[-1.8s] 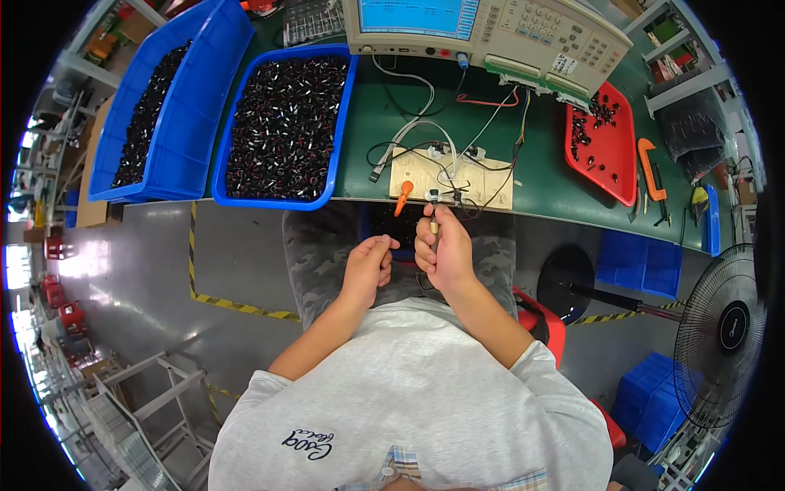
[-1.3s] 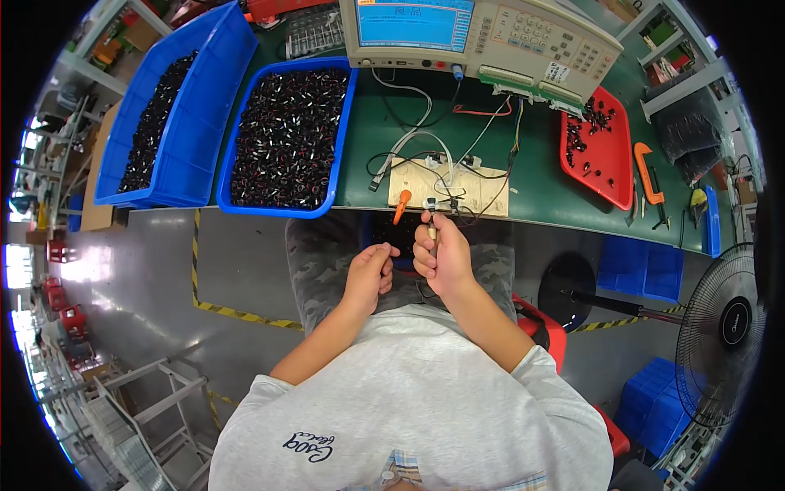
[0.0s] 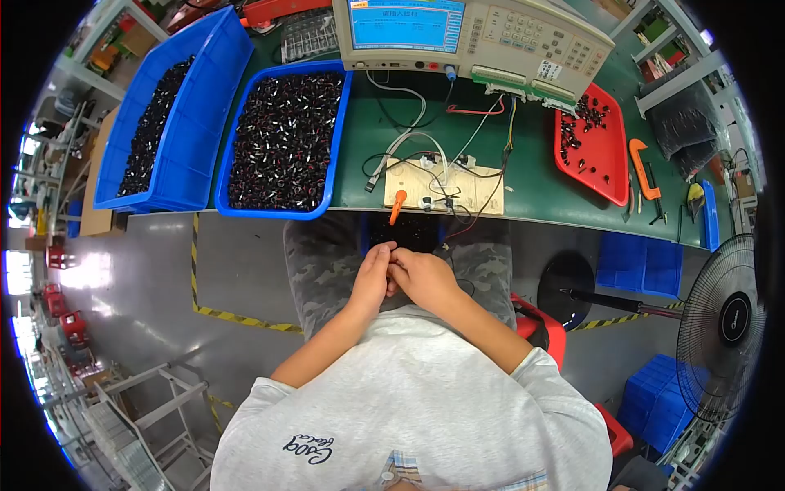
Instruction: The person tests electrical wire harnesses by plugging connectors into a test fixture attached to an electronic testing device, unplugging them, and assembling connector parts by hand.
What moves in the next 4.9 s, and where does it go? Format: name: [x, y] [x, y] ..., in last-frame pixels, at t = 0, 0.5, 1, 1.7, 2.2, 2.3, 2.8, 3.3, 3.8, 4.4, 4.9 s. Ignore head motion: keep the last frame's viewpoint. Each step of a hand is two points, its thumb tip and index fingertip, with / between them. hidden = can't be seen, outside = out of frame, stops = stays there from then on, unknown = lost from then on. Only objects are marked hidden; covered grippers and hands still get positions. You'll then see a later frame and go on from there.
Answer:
test cable with metal plug: hidden [406, 254] [403, 264] [403, 263] [427, 233] [427, 233] [428, 230] [424, 232] hidden hidden [411, 263]
small black connector: hidden [391, 253] [394, 254] [397, 257] [427, 210] [427, 208] [427, 208] [424, 216] hidden hidden hidden
left hand: [385, 248]/[399, 251] [382, 247]/[388, 257] [384, 250]/[390, 253] [388, 253]/[394, 254] [387, 253]/[402, 253] [384, 252]/[398, 252] [380, 251]/[393, 251] [373, 251]/[384, 251] [380, 246]/[389, 244] [383, 251]/[399, 255] [390, 262]/[399, 278]
right hand: [393, 266]/[394, 261] [408, 257]/[396, 240] [404, 260]/[390, 244] [403, 262]/[392, 243] [431, 217]/[418, 220] [431, 217]/[418, 220] [432, 213]/[419, 217] [428, 223]/[415, 228] [386, 281]/[392, 280] [386, 286]/[391, 280] [399, 268]/[396, 274]

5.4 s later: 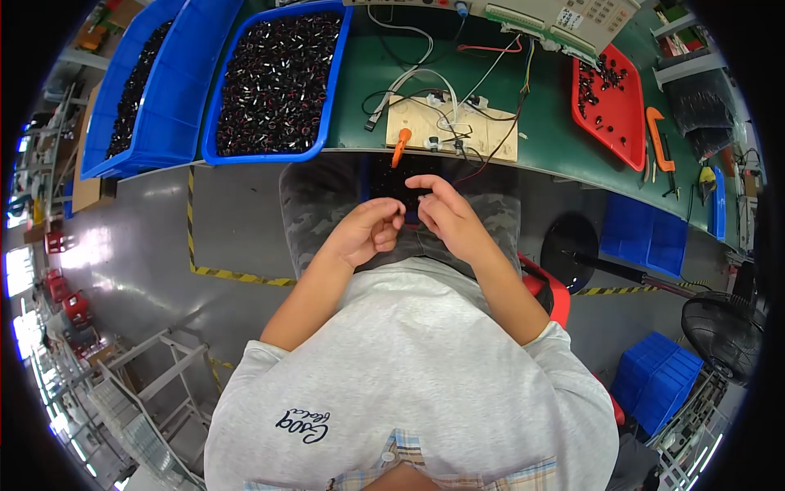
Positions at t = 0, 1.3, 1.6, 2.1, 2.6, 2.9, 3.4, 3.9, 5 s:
test cable with metal plug: [422, 200] [436, 171] [435, 169] [435, 173] [423, 186] [415, 195] [404, 208] [433, 168] [434, 165]
small black connector: [401, 211] [434, 152] [434, 150] [434, 158] hidden hidden hidden hidden hidden
small black connector: hidden [390, 232] [395, 237] [386, 232] [393, 213] [399, 199] [397, 204] [434, 153] [433, 149]
left hand: [391, 202]/[399, 211] [383, 212]/[383, 199] [389, 218]/[392, 205] [377, 206]/[380, 199] [378, 188]/[394, 183] [390, 195]/[405, 202] [389, 199]/[397, 207] [395, 193]/[404, 189] [323, 95]/[316, 92]
right hand: [417, 204]/[409, 191] [439, 162]/[426, 160] [440, 162]/[426, 157] [439, 168]/[425, 167] [393, 227]/[392, 217] [404, 205]/[402, 191] [408, 210]/[392, 190] [434, 161]/[421, 165] [441, 156]/[424, 158]

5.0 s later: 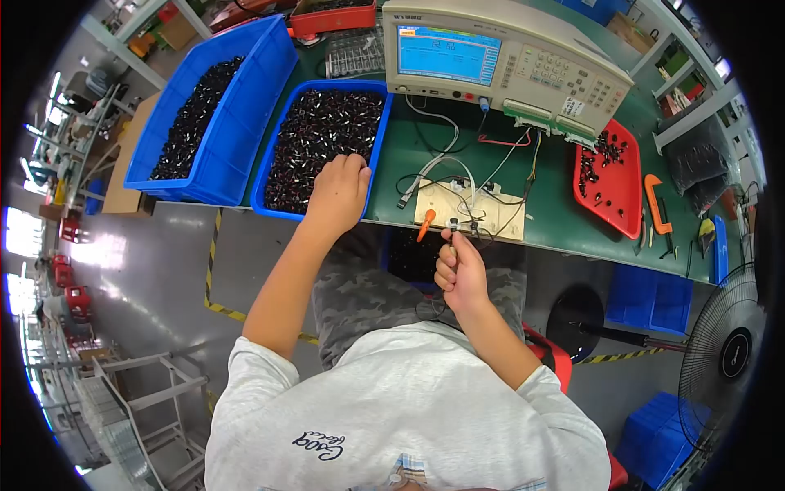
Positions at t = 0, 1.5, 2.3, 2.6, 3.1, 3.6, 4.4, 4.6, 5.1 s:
test cable with metal plug: [453, 242] [449, 257] [446, 266] [459, 286] [437, 292] [448, 294] [414, 297] [415, 300] [415, 282]
handful of small black connectors: hidden [291, 132] [296, 123] [352, 213] [407, 320] [411, 314] [394, 309] [396, 310] [398, 302]
left hand: [367, 173]/[360, 169] [270, 106]/[283, 111] [280, 100]/[294, 104] [340, 175]/[355, 190] [416, 281]/[419, 311] [419, 284]/[421, 302] [400, 278]/[398, 298] [402, 280]/[401, 296] [402, 271]/[406, 289]
right hand: [458, 234]/[445, 235] [448, 257]/[442, 250] [444, 263]/[437, 257] [441, 280]/[441, 262] [423, 294]/[417, 294] [426, 296]/[434, 289] [418, 294]/[401, 274] [418, 295]/[402, 278] [421, 275]/[408, 268]

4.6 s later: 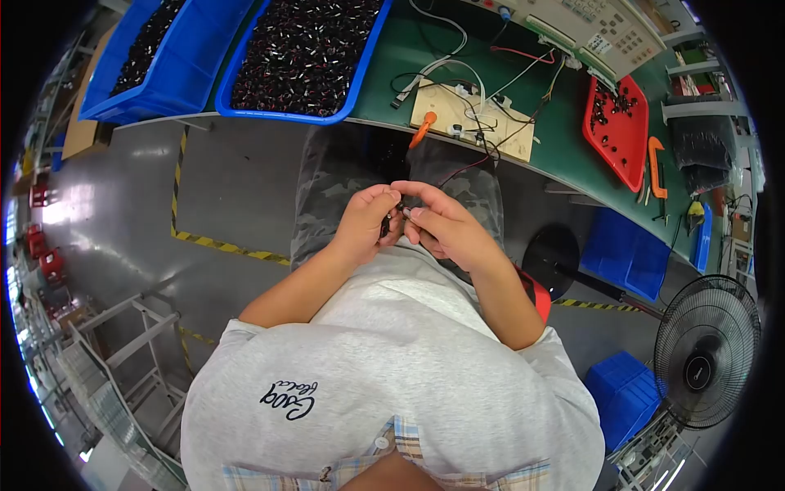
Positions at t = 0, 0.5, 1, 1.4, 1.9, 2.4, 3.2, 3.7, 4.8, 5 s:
test cable with metal plug: [410, 215] [409, 194] [456, 154] [456, 154] [454, 163] [452, 167] [499, 236] [512, 256] hidden hidden
handful of small black connectors: [385, 226] [387, 216] [385, 208] [393, 210] [393, 219] [386, 226] [373, 213] [363, 203] hidden hidden
small black connector: [401, 205] [406, 186] [459, 137] [457, 138] [458, 140] [456, 139] hidden hidden hidden hidden
left hand: [393, 191]/[391, 209] [394, 180]/[397, 201] [388, 182]/[400, 191] [402, 184]/[412, 189] [403, 197]/[417, 199] [402, 208]/[415, 206] unknown
right hand: [415, 209]/[394, 188] [417, 185]/[401, 177] [460, 149]/[446, 148] [459, 149]/[447, 148] [461, 146]/[448, 145] [459, 146]/[445, 148] [510, 234]/[492, 242] [526, 269]/[518, 266] [419, 187]/[418, 189] [407, 183]/[403, 182]

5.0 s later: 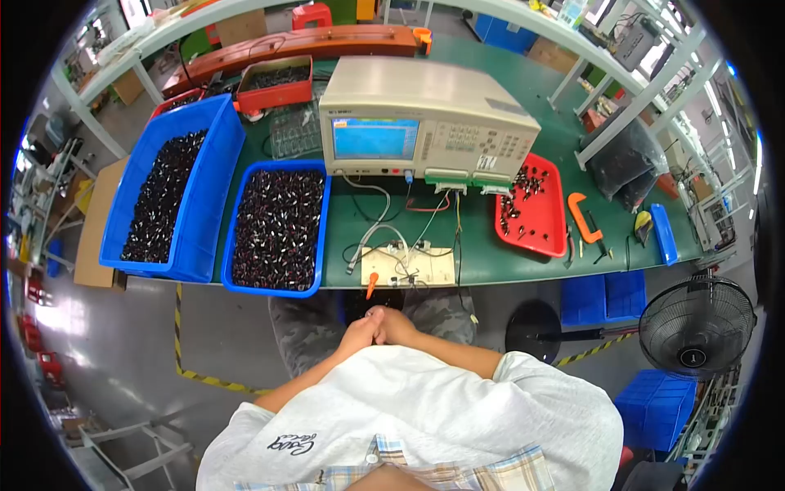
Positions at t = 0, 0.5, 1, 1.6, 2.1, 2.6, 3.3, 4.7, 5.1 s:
test cable with metal plug: hidden hidden [397, 312] [389, 308] [390, 310] [393, 306] [396, 295] [381, 314] [377, 313]
handful of small black connectors: hidden hidden [372, 324] [363, 328] hidden hidden [360, 322] [355, 329] [359, 333]
small black connector: hidden hidden hidden [380, 305] [381, 305] [388, 301] [394, 285] [379, 310] hidden
left hand: [380, 311]/[380, 337] [371, 302]/[368, 329] [378, 298]/[382, 321] [373, 299]/[377, 311] [377, 299]/[376, 311] [381, 297]/[383, 310] [360, 295]/[375, 304] [352, 296]/[363, 312] [363, 299]/[375, 308]
right hand: [371, 322]/[369, 322] [380, 315]/[372, 308] [384, 315]/[387, 311] [391, 312]/[385, 286] [390, 314]/[380, 297] [393, 303]/[383, 303] [395, 292]/[389, 293] [380, 319]/[374, 309] [380, 309]/[369, 300]

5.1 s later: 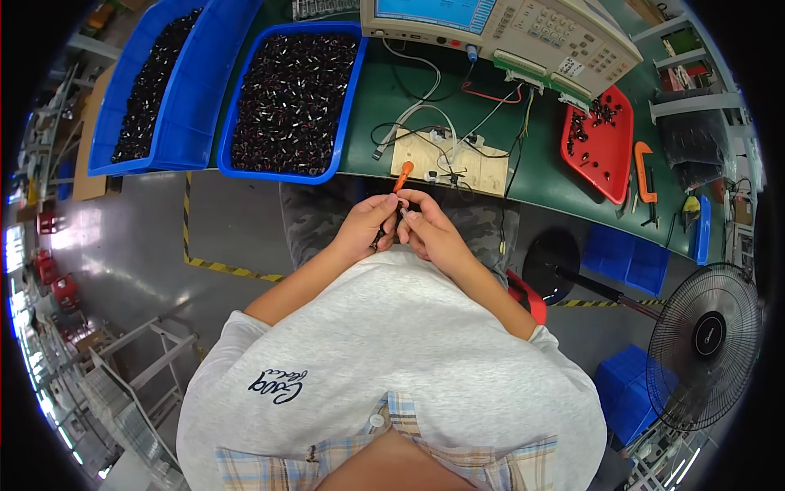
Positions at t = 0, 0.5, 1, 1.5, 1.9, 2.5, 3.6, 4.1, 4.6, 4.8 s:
test cable with metal plug: [406, 216] [418, 221] [419, 224] [420, 222] [429, 205] [432, 204] [421, 209] [421, 197] [411, 216] [405, 217]
small black connector: [400, 205] [408, 208] [408, 214] [418, 202] [425, 193] [433, 181] hidden [418, 192] hidden hidden
left hand: [390, 195]/[403, 208] [399, 200]/[409, 211] [400, 206]/[408, 214] [409, 215]/[415, 217] [395, 192]/[413, 198] [381, 203]/[399, 199] [383, 193]/[385, 227] [396, 209]/[405, 221] [390, 205]/[404, 211] [393, 204]/[404, 214]
right hand: [411, 212]/[398, 197] [421, 212]/[401, 195] [423, 217]/[399, 200] [423, 219]/[405, 203] [432, 196]/[417, 192] [436, 189]/[425, 190] [422, 200]/[410, 209] [423, 196]/[411, 196] [416, 218]/[407, 193] [408, 219]/[403, 189]

